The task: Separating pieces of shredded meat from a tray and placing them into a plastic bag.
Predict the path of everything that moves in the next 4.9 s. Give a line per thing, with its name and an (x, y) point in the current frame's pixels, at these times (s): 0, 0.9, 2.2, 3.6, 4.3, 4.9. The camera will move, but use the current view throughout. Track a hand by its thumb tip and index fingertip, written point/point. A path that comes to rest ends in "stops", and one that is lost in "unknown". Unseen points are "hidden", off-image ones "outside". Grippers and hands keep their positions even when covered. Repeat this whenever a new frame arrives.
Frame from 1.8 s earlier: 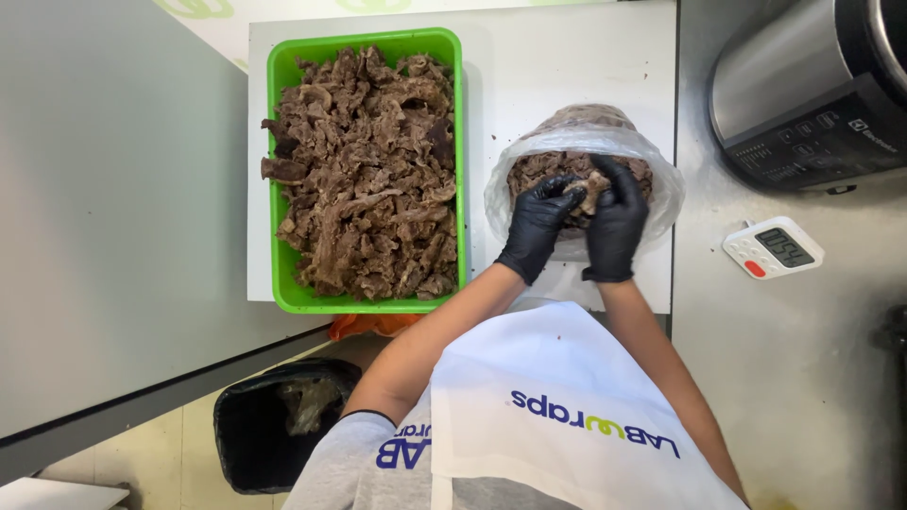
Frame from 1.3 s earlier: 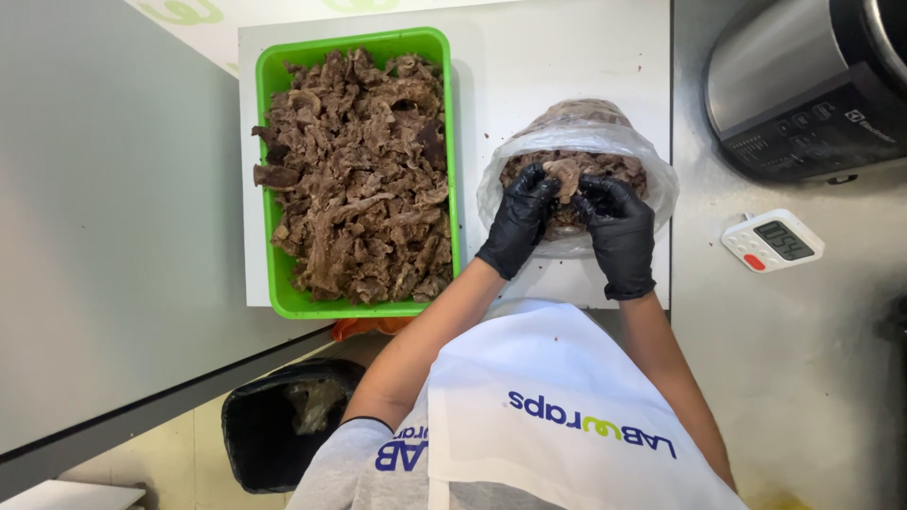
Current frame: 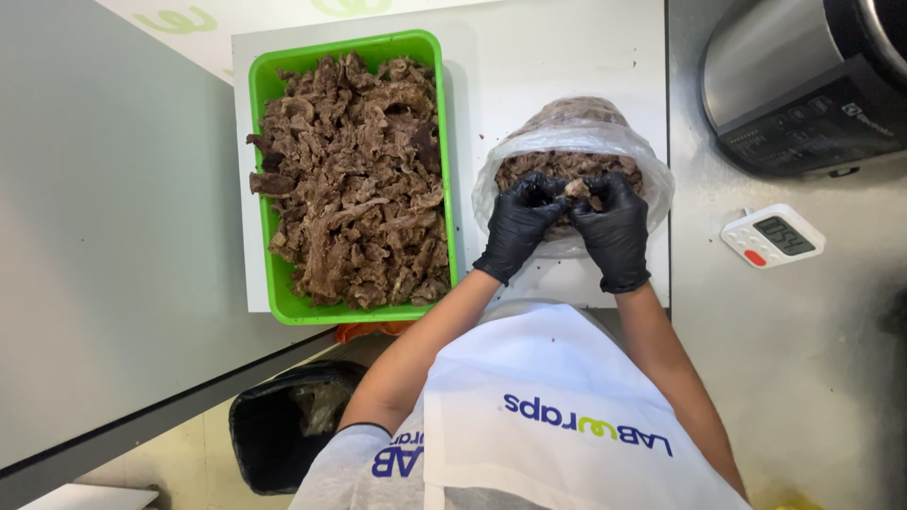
small pale meat scrap: (577, 188) (560, 181) (553, 185) (518, 195) (543, 191) (513, 188)
left hand: (570, 203)/(563, 190) (562, 200)/(547, 179) (553, 191)/(548, 179) (508, 165)/(504, 182) (553, 199)/(544, 179) (533, 194)/(523, 179)
right hand: (581, 203)/(585, 184) (569, 186)/(571, 170) (552, 188)/(553, 174) (597, 200)/(596, 185) (552, 202)/(558, 189) (583, 195)/(563, 171)

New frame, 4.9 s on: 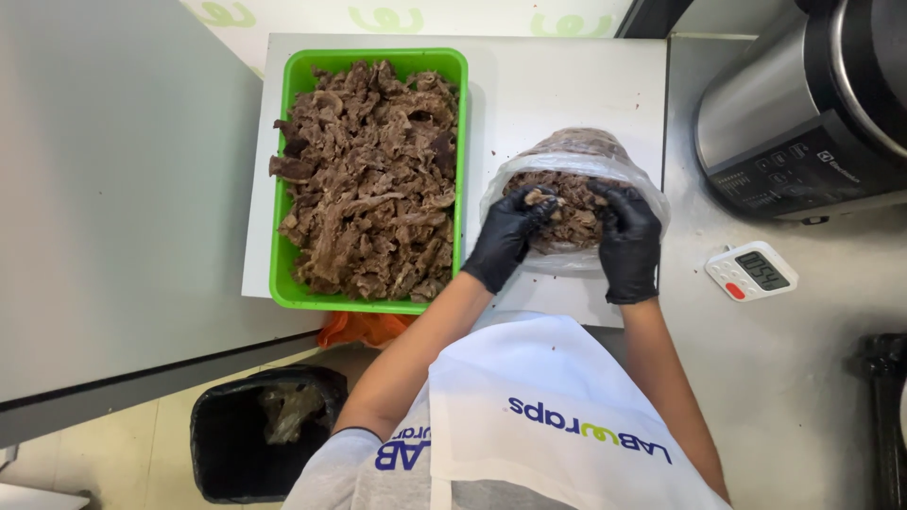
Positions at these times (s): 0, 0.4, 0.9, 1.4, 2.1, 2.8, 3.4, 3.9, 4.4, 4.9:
small pale meat scrap: (539, 197) (262, 317) hidden hidden hidden hidden hidden hidden hidden hidden
long strip of meat: (330, 237) (330, 237) (330, 237) (337, 244) (482, 188) (576, 190) (500, 183) (551, 191) (586, 196) (560, 173)
left hand: (558, 203)/(548, 190) (270, 337)/(270, 313) (177, 498)/(170, 505) (333, 282)/(308, 256) (471, 201)/(454, 172) (584, 195)/(569, 172) (489, 171)/(495, 143) (556, 200)/(535, 174) (576, 205)/(571, 183) (555, 152)/(548, 134)
right hand: (604, 209)/(588, 185) (607, 210)/(589, 192) (587, 226)/(576, 202) (566, 241)/(555, 218) (513, 248)/(516, 201) (599, 195)/(594, 191) (572, 224)/(585, 178) (555, 211)/(562, 190) (591, 202)/(597, 182) (607, 161)/(603, 147)

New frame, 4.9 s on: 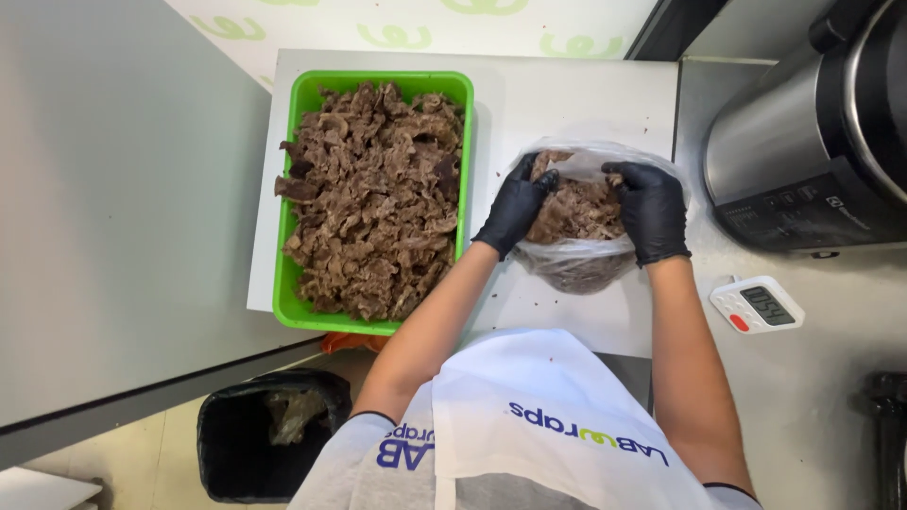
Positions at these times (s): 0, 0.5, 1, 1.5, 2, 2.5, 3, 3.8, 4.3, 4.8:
long strip of meat: (564, 191) (554, 203) (562, 185) (571, 185) (574, 187) (559, 172) (558, 161) (576, 187) (583, 192) (564, 191)
left hand: (559, 173)/(552, 154) (560, 183)/(546, 176) (555, 205)/(574, 176) (591, 185)/(566, 176) (587, 185)/(574, 179) (547, 197)/(567, 160) (574, 169)/(558, 164) (598, 201)/(587, 186) (596, 207)/(588, 194) (570, 190)/(549, 180)
right hand: (612, 182)/(608, 167) (618, 214)/(612, 191) (588, 209)/(591, 207) (575, 234)/(584, 215) (619, 208)/(611, 201) (595, 208)/(600, 203) (578, 207)/(576, 202) (609, 202)/(616, 185) (585, 216)/(603, 210) (595, 221)/(594, 208)

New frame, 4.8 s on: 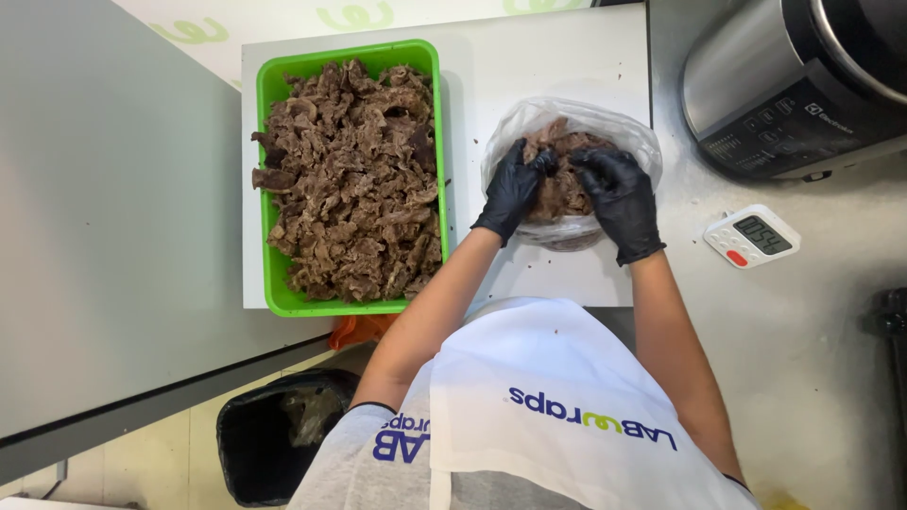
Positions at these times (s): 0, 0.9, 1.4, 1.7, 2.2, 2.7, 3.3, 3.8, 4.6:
long strip of meat: (546, 150) (538, 140) (545, 149) (528, 134) (539, 148) (542, 145) (545, 157) (557, 168) (546, 162)
left hand: (550, 147)/(529, 141) (554, 143)/(542, 137) (551, 139)/(549, 134) (537, 126)/(529, 112) (536, 146)/(536, 136) (578, 173)/(561, 153) (562, 176)/(556, 170) (571, 187)/(558, 185) (562, 177)/(544, 157)
right hand: (577, 174)/(573, 160) (564, 169)/(573, 150) (596, 164)/(591, 151) (560, 173)/(580, 144) (607, 149)/(599, 143) (577, 174)/(583, 159) (581, 163)/(581, 168) (574, 181)/(573, 164) (591, 181)/(570, 147)

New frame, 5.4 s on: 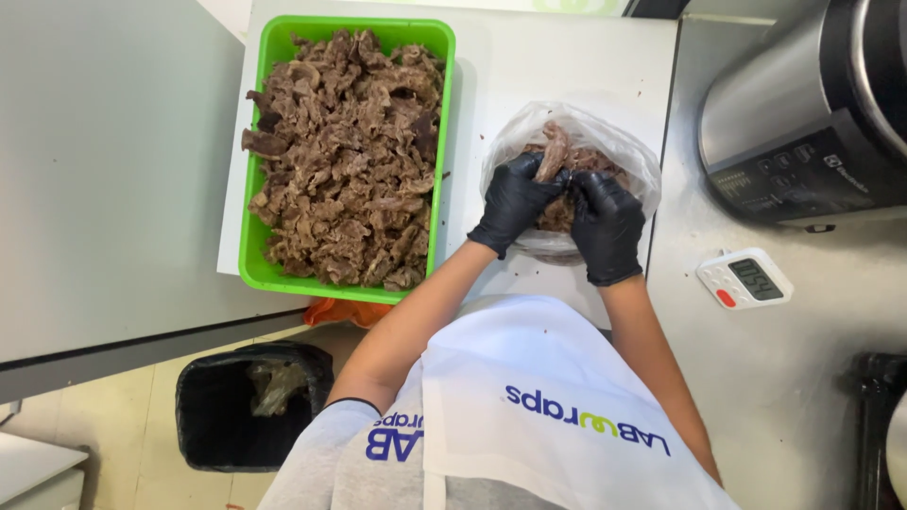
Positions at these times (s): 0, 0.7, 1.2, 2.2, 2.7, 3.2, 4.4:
long strip of meat: (553, 156) (562, 140) (555, 133) (529, 129) (538, 140) (535, 142) (541, 131)
left hand: (568, 174)/(557, 167) (572, 160)/(566, 141) (564, 151)/(548, 135) (545, 146)/(515, 135) (577, 152)/(538, 134) (559, 157)/(536, 128) (551, 144)/(531, 123)
right hand: (575, 185)/(571, 181) (556, 193)/(566, 169) (560, 186)/(567, 185) (579, 180)/(575, 181) (563, 186)/(572, 173) (578, 187)/(577, 181) (574, 166)/(580, 161)

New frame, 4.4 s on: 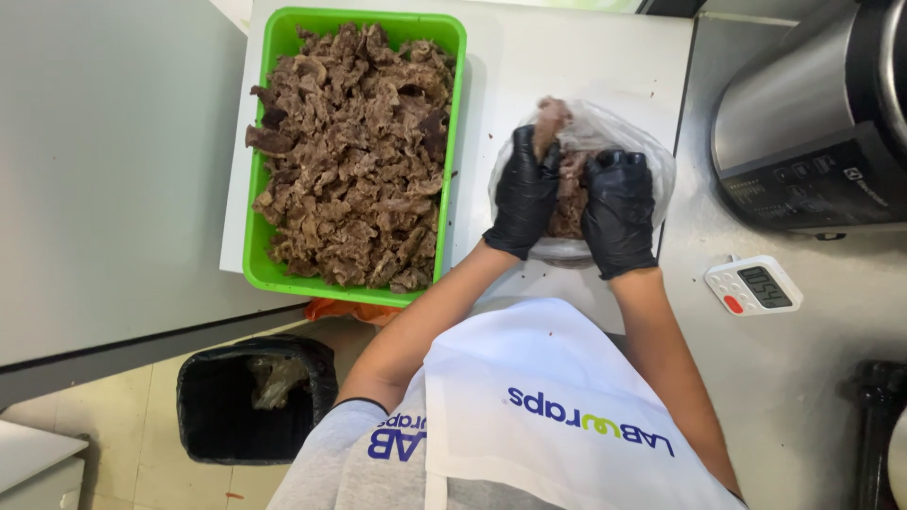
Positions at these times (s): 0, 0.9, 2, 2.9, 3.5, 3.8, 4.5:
long strip of meat: (550, 130) (542, 135) (517, 118) (542, 135) (553, 141) (556, 143) (533, 162)
left hand: (560, 144)/(540, 122) (571, 144)/(534, 118) (537, 142)/(522, 120) (521, 134)/(509, 118) (560, 154)/(579, 132) (588, 181)/(585, 159) (572, 171)/(565, 158)
right hand: (583, 166)/(589, 161) (576, 181)/(578, 172) (575, 198)/(578, 167) (579, 195)/(581, 189) (569, 198)/(584, 167) (596, 192)/(584, 170) (582, 175)/(582, 146)

